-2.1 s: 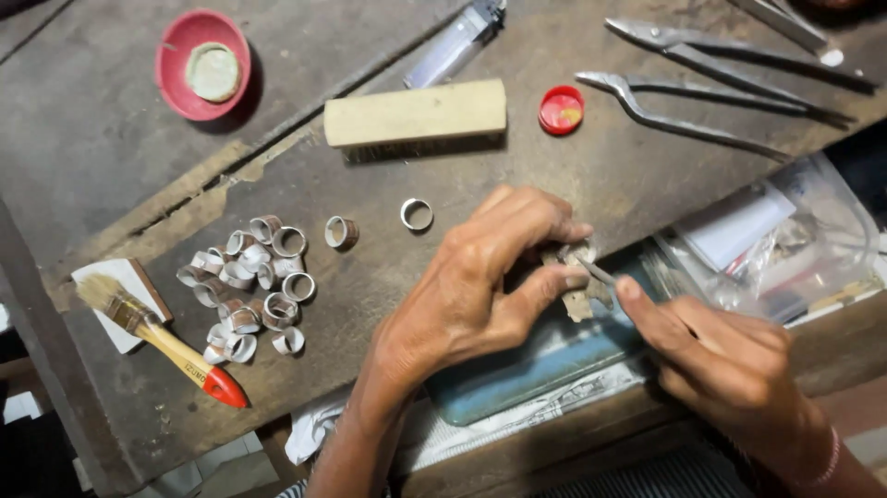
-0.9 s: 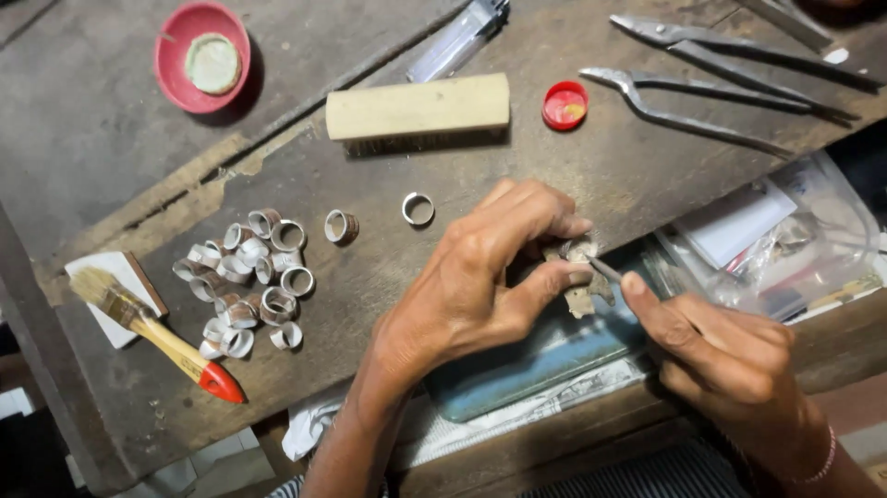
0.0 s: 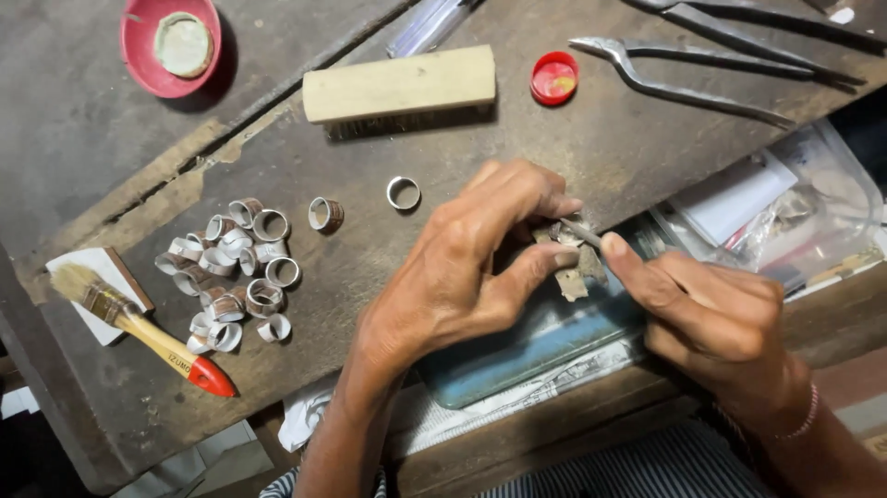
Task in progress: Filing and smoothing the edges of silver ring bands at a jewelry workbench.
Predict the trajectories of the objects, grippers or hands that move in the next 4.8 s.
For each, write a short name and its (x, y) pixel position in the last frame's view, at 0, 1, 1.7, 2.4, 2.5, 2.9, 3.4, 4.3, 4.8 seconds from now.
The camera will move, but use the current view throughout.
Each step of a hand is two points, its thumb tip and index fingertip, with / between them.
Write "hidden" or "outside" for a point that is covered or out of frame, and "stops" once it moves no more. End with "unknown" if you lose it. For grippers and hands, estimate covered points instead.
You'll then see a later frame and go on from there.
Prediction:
silver ring band: (568, 231) (562, 232) (565, 230) (563, 233) (565, 233) (561, 235) (563, 237) (569, 266) (573, 263)
thin metal file: (588, 237) (595, 257) (589, 247) (586, 242) (598, 252) (599, 248) (663, 230) (624, 236) (623, 241)
left hand: (569, 248)/(559, 225) (564, 250)/(555, 227) (563, 245)/(556, 227) (564, 250)/(554, 225) (565, 249)/(557, 227) (561, 249)/(552, 234) (560, 256)/(554, 225) (569, 294)/(582, 236) (569, 301)/(578, 233)
right hand: (656, 280)/(613, 248) (656, 301)/(620, 268) (657, 286)/(610, 257) (635, 284)/(610, 245) (651, 292)/(618, 258) (645, 295)/(621, 260) (700, 282)/(706, 244) (625, 260)/(614, 236) (619, 272)/(621, 242)

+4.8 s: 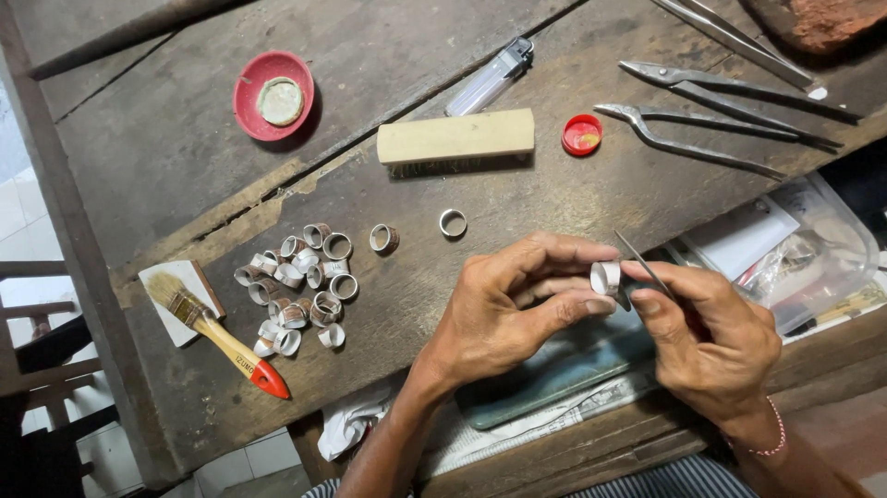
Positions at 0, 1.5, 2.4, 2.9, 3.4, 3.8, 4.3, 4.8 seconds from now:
silver ring band: (604, 278) (610, 288) (539, 226) (540, 225) (538, 239) (537, 232) (542, 241) (544, 243)
thin metal file: (646, 267) (629, 283) (600, 251) (599, 250) (599, 259) stops
left hand: (601, 309)/(609, 255) (607, 321)/(610, 277) (550, 266)/(541, 206) (546, 262)/(539, 206) (534, 251)/(548, 209) (551, 267)/(531, 248) (566, 276)/(537, 203) (564, 272)/(547, 222)
right hand: (643, 294)/(644, 268) (625, 308)/(634, 285) (622, 289)/(618, 245) stops

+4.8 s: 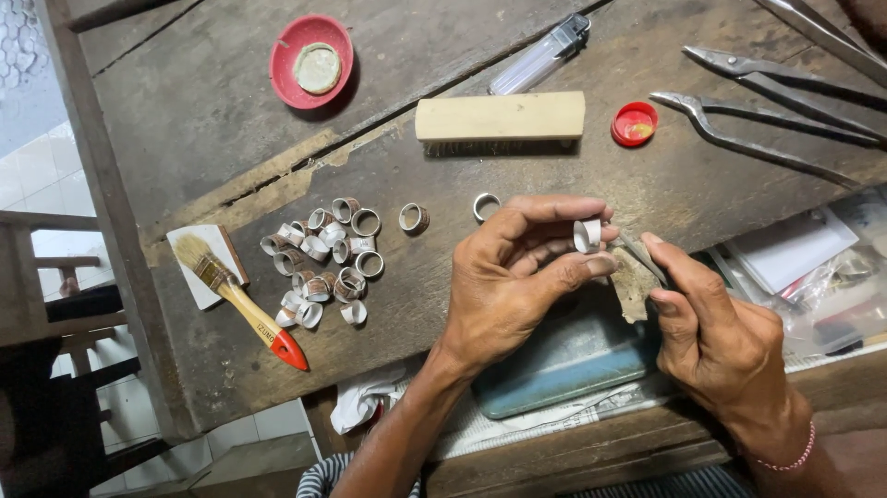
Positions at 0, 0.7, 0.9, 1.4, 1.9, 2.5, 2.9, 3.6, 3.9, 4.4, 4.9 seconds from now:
silver ring band: (588, 235) (588, 239) (586, 239) (584, 239) (586, 239) (573, 212) (576, 209) (583, 217) (586, 217) (608, 244) (625, 261)
thin metal file: (639, 256) (639, 255) (638, 254) (637, 252) (638, 251) (642, 252) (646, 239) (638, 237) (638, 236) (652, 242) (684, 270)
left hand: (606, 268)/(594, 214) (601, 266)/(589, 205) (598, 262)/(587, 208) (585, 252)/(583, 206) (600, 255)/(597, 218) (591, 248)/(575, 183) (588, 248)/(574, 184) (587, 249)/(584, 189) (590, 250)/(585, 190) (617, 259)/(622, 213) (630, 273)/(643, 227)
right hand: (662, 298)/(663, 243) (660, 298)/(660, 243) (660, 295)/(659, 242) (663, 295)/(661, 243) (662, 296)/(658, 244) (682, 277)/(678, 238) (676, 271)/(682, 237) (672, 271)/(678, 235) (669, 271)/(677, 234) (673, 271)/(677, 236) (713, 319)/(714, 284)

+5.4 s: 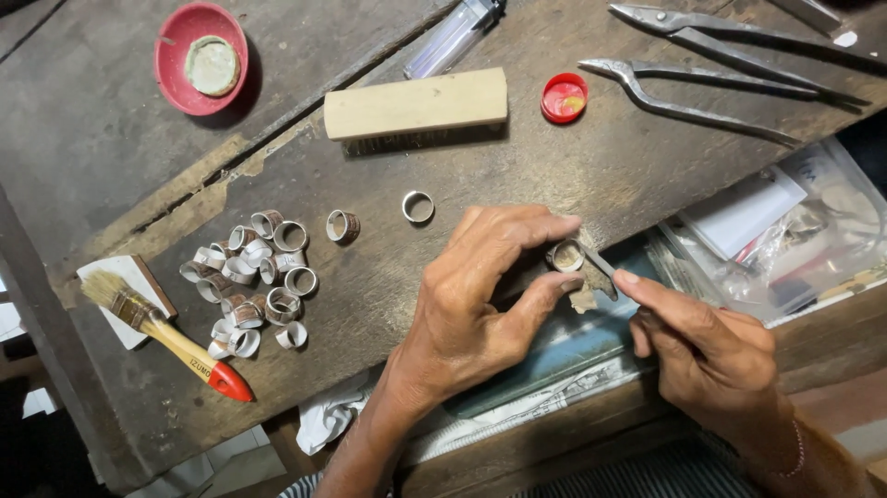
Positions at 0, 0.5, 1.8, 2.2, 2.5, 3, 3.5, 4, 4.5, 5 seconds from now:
silver ring band: (567, 256) (562, 246) (400, 331) (399, 327) stops
thin metal file: (601, 264) (622, 266) (463, 321) (460, 321) (467, 324) (471, 323) (460, 329) stops
left hand: (577, 276)/(571, 229) (568, 262)/(569, 219) (415, 344)/(390, 315) (404, 331)/(386, 314) (406, 329)/(386, 310) (407, 334)/(375, 309) (405, 335)/(376, 310) stops
right hand: (646, 309)/(631, 280) (647, 313)/(645, 279) (531, 362)/(489, 334) (520, 368)/(479, 335) (540, 368)/(482, 338) (556, 370)/(484, 338) (538, 373)/(474, 343) (530, 374)/(474, 342) (528, 372)/(473, 340) (538, 371)/(477, 342)

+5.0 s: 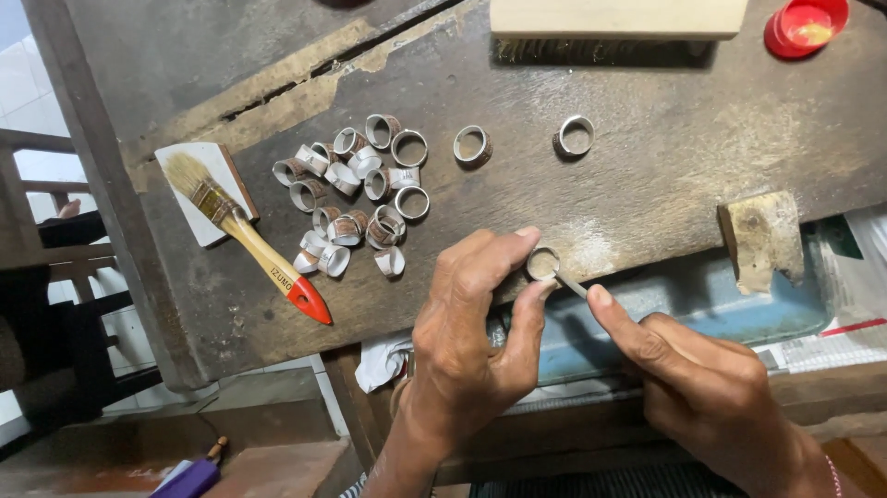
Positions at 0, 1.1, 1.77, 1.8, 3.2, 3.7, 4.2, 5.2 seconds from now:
thin metal file: (572, 285) (568, 276) (558, 261) (557, 258) (563, 268) (574, 276) stops
right hand: (657, 349)/(600, 304) (659, 340)/(590, 296) (641, 325)/(581, 285) (638, 320)/(578, 280) (642, 312)/(584, 284) (668, 331)/(596, 297) (642, 344)/(599, 303) (650, 335)/(592, 299)

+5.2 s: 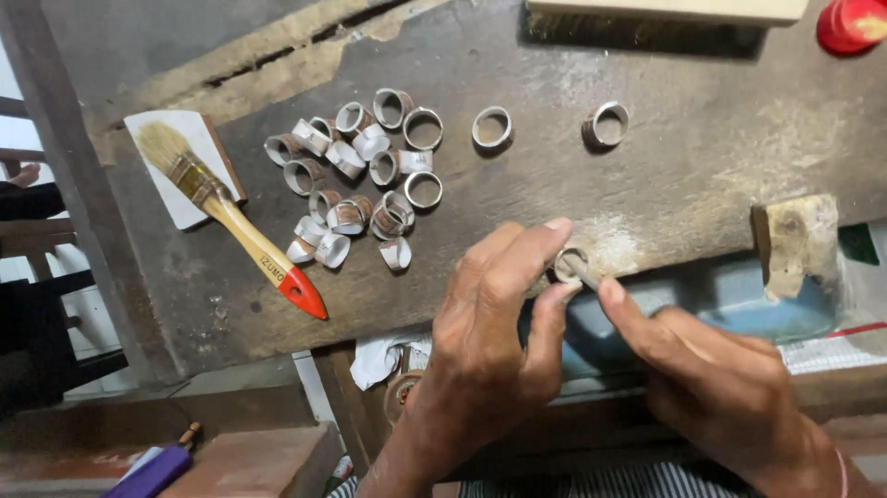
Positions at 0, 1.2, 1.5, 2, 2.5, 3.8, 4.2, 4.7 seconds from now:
silver ring band: (570, 264) (570, 265) (568, 265) (566, 266) (572, 266) (582, 274) stops
left hand: (554, 275)/(552, 232) (551, 277)/(554, 233) (552, 276)/(550, 233) (553, 278)/(552, 230) (557, 275)/(554, 235) (573, 280)/(566, 242) (577, 288)/(574, 245) (578, 284)/(577, 244)
right hand: (667, 337)/(611, 298) (665, 332)/(606, 290) (661, 329)/(604, 290) (650, 341)/(608, 307) (660, 315)/(603, 276) (672, 334)/(610, 290) (671, 344)/(622, 305) (671, 322)/(615, 283)

